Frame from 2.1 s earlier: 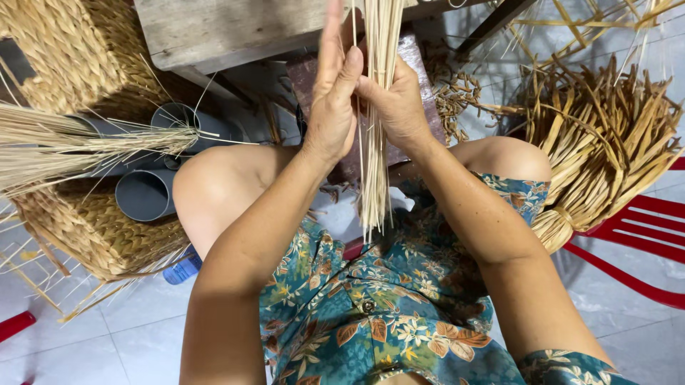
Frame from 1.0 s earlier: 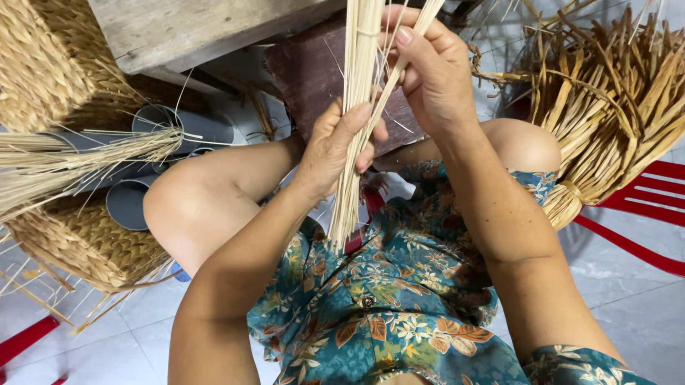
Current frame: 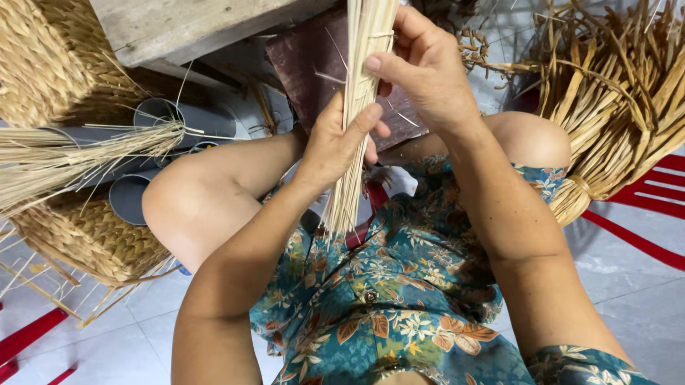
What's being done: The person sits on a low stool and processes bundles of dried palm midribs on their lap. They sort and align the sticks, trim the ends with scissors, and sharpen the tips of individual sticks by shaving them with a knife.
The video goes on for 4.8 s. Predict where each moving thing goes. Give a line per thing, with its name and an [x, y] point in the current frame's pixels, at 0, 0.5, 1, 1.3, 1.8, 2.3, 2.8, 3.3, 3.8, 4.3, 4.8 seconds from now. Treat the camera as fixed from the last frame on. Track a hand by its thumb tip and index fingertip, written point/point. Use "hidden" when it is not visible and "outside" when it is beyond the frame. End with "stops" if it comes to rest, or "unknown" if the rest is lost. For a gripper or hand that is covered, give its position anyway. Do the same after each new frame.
bundle of pale palm sticks: [362, 80] [356, 75] [360, 64] [346, 62] [346, 66] [345, 60] [324, 54] [342, 54] [308, 47] [313, 26] outside
thin fibre tie string: [380, 35] [376, 43] [391, 39] [382, 45] [387, 21] [381, 33] [393, 27] [359, 50] [357, 89] hidden hidden
left hand: [377, 104]/[379, 88] [367, 104]/[367, 92] [349, 97]/[371, 92] [339, 95]/[364, 93] [331, 85]/[357, 116] [330, 79]/[354, 110] [321, 76]/[342, 98] [338, 88]/[350, 102] [317, 63]/[311, 76] [343, 53]/[335, 52] [371, 13]/outside
right hand: [369, 58]/[367, 20] [383, 56]/[388, 54] [414, 41]/[406, 53] [403, 45]/[405, 57] [406, 10]/[407, 21] [410, 47]/[413, 45] [439, 25]/[443, 22] [362, 52]/[370, 45] [376, 97]/[376, 100] outside outside

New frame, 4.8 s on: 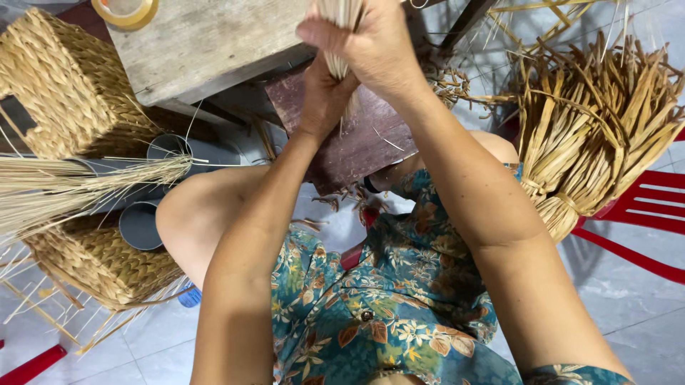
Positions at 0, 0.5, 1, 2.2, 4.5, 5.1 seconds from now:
bundle of pale palm sticks: [339, 32] [338, 21] [357, 36] [343, 79] [360, 88] [310, 87]
left hand: [365, 65]/[358, 48] [357, 67]/[354, 60] [362, 95]/[370, 89] [337, 135]/[354, 124] [334, 157]/[334, 144] [307, 145]/[315, 144]
right hand: [302, 29]/[315, 26] [311, 44]/[313, 23] [347, 36]/[332, 32] [350, 88]/[345, 78] unknown

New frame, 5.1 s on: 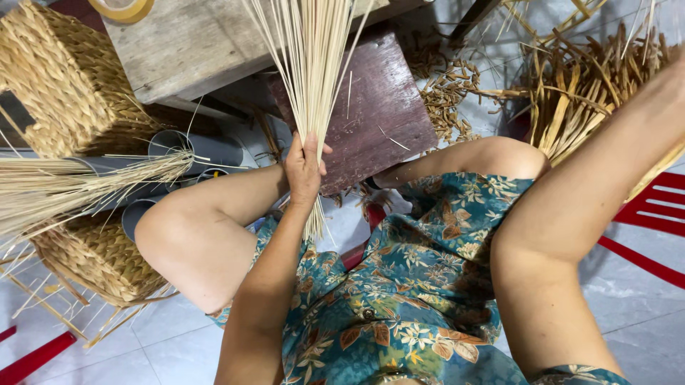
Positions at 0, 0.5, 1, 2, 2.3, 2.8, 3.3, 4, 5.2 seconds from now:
bundle of pale palm sticks: [315, 75] [330, 74] [330, 73] [332, 71] [334, 72] [334, 70] [340, 82] [346, 89] [345, 92]
left hand: [311, 135]/[319, 134] [326, 134]/[328, 125] [317, 133]/[335, 128] [328, 130]/[346, 126] [328, 129]/[347, 126] [335, 130]/[344, 127] [336, 131]/[352, 126] [340, 134]/[355, 121] [353, 141]/[360, 143]

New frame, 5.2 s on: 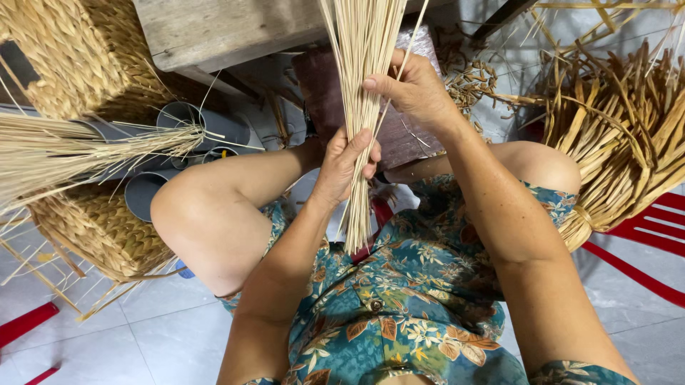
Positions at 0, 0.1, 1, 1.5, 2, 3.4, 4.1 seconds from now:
single palm stick: hidden hidden hidden hidden hidden [367, 98] [253, 144]
left hand: [365, 132]/[371, 135] [364, 132]/[368, 132] [361, 127]/[372, 126] [360, 131]/[368, 136] [350, 107]/[361, 112] [357, 122]/[385, 118] [240, 274]/[210, 263]
right hand: [365, 80]/[363, 71] [368, 80]/[365, 75] [452, 8]/[450, 6] [405, 48]/[407, 59] outside/[520, 42] [305, 280]/[330, 253] [337, 115]/[332, 115]

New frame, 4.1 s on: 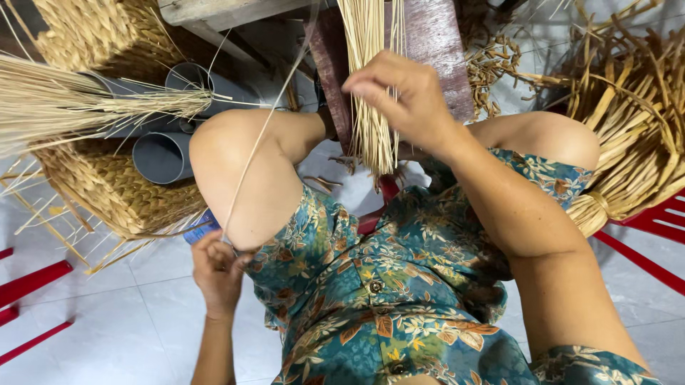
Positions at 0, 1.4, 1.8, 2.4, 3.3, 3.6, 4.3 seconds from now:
single palm stick: [268, 118] [328, 28] [330, 14] [391, 20] [475, 30] [455, 63] [389, 23]
black-handled knife: hidden hidden outside [519, 16] [458, 46] [542, 51] [589, 83]
left hand: [250, 248]/[221, 234] [327, 43]/[334, 31] outside outside [400, 101]/[401, 104] [360, 118]/[362, 120] [333, 86]/[338, 88]

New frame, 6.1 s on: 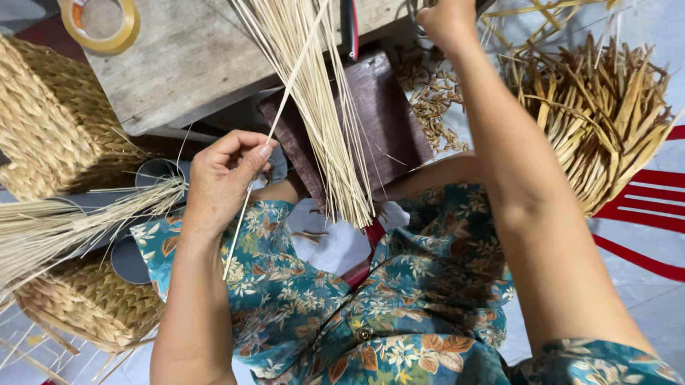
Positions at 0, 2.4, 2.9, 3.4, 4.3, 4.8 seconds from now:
single palm stick: [300, 62] [263, 78] [274, 70] [280, 90] hidden hidden
black-handled knife: [350, 16] hidden [416, 105] [437, 79] [400, 126] [375, 140]
left hand: [269, 150]/[271, 146] [272, 92]/[278, 79] [275, 76]/[267, 63] [261, 92]/[261, 106] [339, 131]/[334, 97] [336, 135]/[336, 99]

